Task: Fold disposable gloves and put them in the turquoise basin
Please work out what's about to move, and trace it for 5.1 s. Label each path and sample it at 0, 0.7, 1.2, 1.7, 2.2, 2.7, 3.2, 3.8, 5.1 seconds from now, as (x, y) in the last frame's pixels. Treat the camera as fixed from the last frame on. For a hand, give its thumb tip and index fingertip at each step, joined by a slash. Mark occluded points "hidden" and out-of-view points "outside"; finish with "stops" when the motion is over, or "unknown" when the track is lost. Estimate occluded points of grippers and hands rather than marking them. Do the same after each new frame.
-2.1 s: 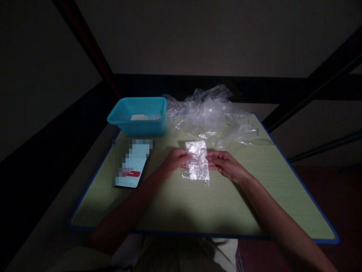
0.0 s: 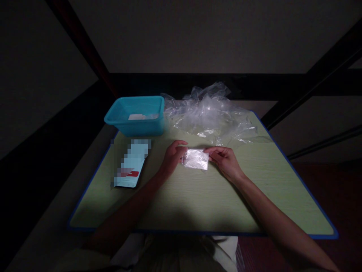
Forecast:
folded clear plastic glove: (196, 159) (196, 160) (194, 158) (196, 161) (200, 161) (195, 152) (204, 152) (199, 163) (203, 157)
left hand: (187, 149)/(188, 146) (194, 154)/(191, 154) (192, 152)/(188, 151) (196, 155)/(193, 156) (202, 163)/(200, 164) (200, 153)/(197, 156) (206, 160)/(203, 161) (193, 150)/(190, 159) (201, 155)/(197, 163)
right hand: (206, 152)/(204, 152) (206, 150)/(203, 148) (200, 160)/(204, 146) (203, 155)/(205, 144) (206, 151)/(204, 138) (201, 161)/(197, 142) (203, 156)/(202, 140) (197, 164)/(191, 151) (203, 155)/(200, 144)

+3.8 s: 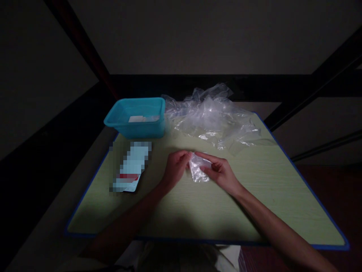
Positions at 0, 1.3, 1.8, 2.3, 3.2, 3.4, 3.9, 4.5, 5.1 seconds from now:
folded clear plastic glove: (200, 167) (204, 161) (205, 161) (206, 159) (209, 156) (209, 155) (213, 151) stops
left hand: (194, 153)/(190, 163) (203, 159)/(198, 167) (203, 162)/(197, 168) (205, 160)/(200, 165) (203, 163)/(200, 170) (202, 162)/(200, 167) (206, 164)/(203, 168) (210, 162)/(207, 168) (207, 164)/(208, 167)
right hand: (198, 169)/(192, 155) (204, 159)/(201, 147) (205, 159)/(202, 146) (207, 157)/(203, 144) (208, 156)/(206, 143) (210, 155)/(208, 142) (213, 153)/(213, 137) (210, 153)/(212, 136) (209, 156)/(214, 138)

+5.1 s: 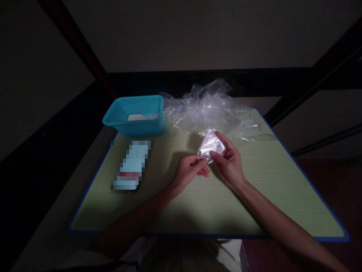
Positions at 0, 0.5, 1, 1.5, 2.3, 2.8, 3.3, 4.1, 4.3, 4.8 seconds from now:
folded clear plastic glove: (211, 147) (213, 148) (211, 147) (208, 147) (212, 145) (219, 140) (242, 121) (174, 160) stops
turquoise plastic basin: (135, 116) (135, 116) (135, 116) (135, 116) (134, 116) (141, 117) (174, 151) (186, 164) stops
left hand: (207, 160)/(208, 163) (204, 157)/(201, 159) (174, 135)/(174, 136) (144, 126)/(142, 128) (143, 120)/(139, 124) (151, 128)/(149, 135) (182, 168)/(179, 168) (191, 181)/(191, 180) stops
right hand: (208, 153)/(214, 134) (210, 153)/(215, 133) (210, 150)/(215, 134) (208, 151)/(213, 135) (210, 150)/(216, 134) (218, 141)/(224, 128) (243, 124)/(247, 107) (171, 159)/(160, 156) stops

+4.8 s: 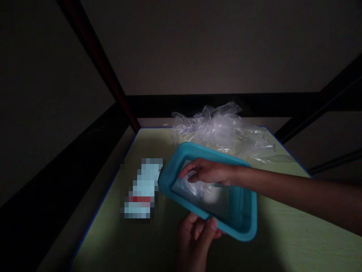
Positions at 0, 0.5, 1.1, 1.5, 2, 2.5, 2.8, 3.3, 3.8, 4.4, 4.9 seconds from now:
folded clear plastic glove: (191, 185) (190, 184) (189, 184) (187, 184) (186, 183) (187, 185) (187, 186) (144, 140) stops
turquoise plastic basin: (208, 191) (209, 190) (211, 190) (211, 190) (211, 190) (211, 191) (211, 191) (212, 192) (172, 155) (145, 138) (147, 138)
left hand: (218, 216)/(213, 211) (218, 216)/(214, 210) (219, 215)/(216, 211) (218, 216)/(215, 210) (219, 216)/(215, 210) (217, 216)/(214, 212) (219, 216)/(215, 213) (221, 219)/(218, 215) (183, 176)/(176, 179) (154, 140)/(151, 145) (157, 143)/(157, 145)
right hand: (189, 182)/(177, 180) (188, 189)/(174, 174) (188, 179)/(180, 165) (188, 180)/(179, 167) (188, 182)/(181, 169) (191, 180)/(188, 176) (197, 184)/(188, 185) (213, 167)/(213, 166) (277, 178)/(273, 179) (259, 184)/(254, 185) (249, 183)/(245, 183)

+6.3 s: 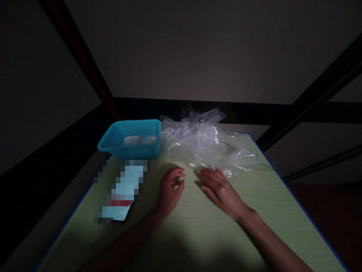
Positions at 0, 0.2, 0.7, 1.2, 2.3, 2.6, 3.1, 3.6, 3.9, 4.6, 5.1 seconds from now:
unfolded clear plastic glove: (240, 159) (240, 159) (244, 162) (227, 173) (208, 215) (208, 215) (206, 211) (203, 211) (204, 211) (198, 207) (196, 206)
left hand: (185, 181)/(185, 173) (184, 182)/(187, 168) (203, 173)/(202, 160) (202, 160)/(202, 154) (193, 191)/(196, 177) (200, 206)/(202, 183) (182, 191)/(186, 179) (190, 193)/(188, 172) (198, 200)/(193, 174) (174, 192)/(178, 179) (183, 190)/(191, 183)
right hand: (202, 187)/(195, 175) (201, 192)/(193, 181) (235, 172)/(230, 163) (218, 219)/(207, 190) (204, 207)/(205, 214) (202, 207)/(202, 214) (206, 202)/(206, 208) (214, 191)/(205, 188) (214, 191)/(205, 188) (212, 191)/(206, 190) (209, 191)/(200, 188)

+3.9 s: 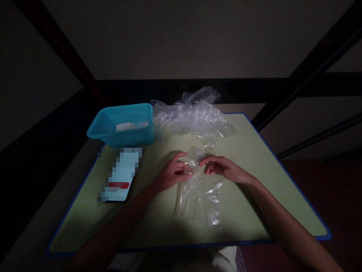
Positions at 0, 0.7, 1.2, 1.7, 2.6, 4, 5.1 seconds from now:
unfolded clear plastic glove: (198, 185) (193, 183) (191, 181) (193, 179) (193, 180) (194, 178) (192, 184)
left hand: (193, 177)/(188, 155) (170, 173)/(174, 161) (179, 169)/(186, 163) (194, 182)/(194, 166) (193, 184)/(193, 164) (177, 200)/(180, 201) (168, 194)/(171, 184)
right hand: (208, 169)/(200, 167) (206, 168)/(201, 168) (203, 168)/(194, 167) (196, 172)/(190, 167) (196, 172)/(194, 154) (213, 212)/(203, 203) (214, 225)/(205, 199)

